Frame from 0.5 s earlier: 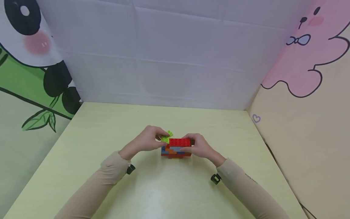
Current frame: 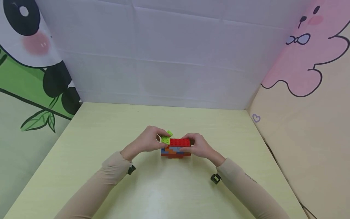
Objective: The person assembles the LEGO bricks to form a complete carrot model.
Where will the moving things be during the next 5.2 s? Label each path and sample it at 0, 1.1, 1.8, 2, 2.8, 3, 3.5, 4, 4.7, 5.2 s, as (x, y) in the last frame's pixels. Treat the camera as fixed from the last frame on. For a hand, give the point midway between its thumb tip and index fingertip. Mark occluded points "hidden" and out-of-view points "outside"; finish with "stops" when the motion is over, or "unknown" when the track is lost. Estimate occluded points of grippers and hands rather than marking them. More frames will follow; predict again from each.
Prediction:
lime green LEGO brick: (170, 133) (170, 133) (170, 133) (170, 133) (170, 133) (170, 133) (170, 133) (176, 134) (186, 131) (189, 132)

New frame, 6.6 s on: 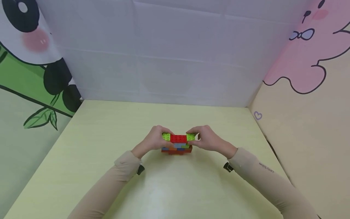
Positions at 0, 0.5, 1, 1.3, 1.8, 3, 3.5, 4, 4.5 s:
multicolored LEGO carrot body: (177, 145) (177, 145) (177, 145) (177, 144) (177, 144) (178, 144) (176, 138) (175, 134) (174, 133)
lime green LEGO brick: (166, 137) (167, 137) (167, 137) (167, 137) (167, 137) (166, 137) (167, 125) (166, 119) (165, 121)
lime green LEGO brick: (190, 137) (190, 138) (191, 137) (191, 137) (191, 138) (191, 138) (189, 125) (186, 120) (184, 122)
left hand: (170, 141) (170, 141) (171, 141) (171, 141) (170, 141) (165, 145) (163, 136) (161, 131) (160, 132)
right hand: (182, 138) (182, 139) (181, 139) (181, 140) (179, 143) (180, 145) (180, 136) (180, 132) (179, 132)

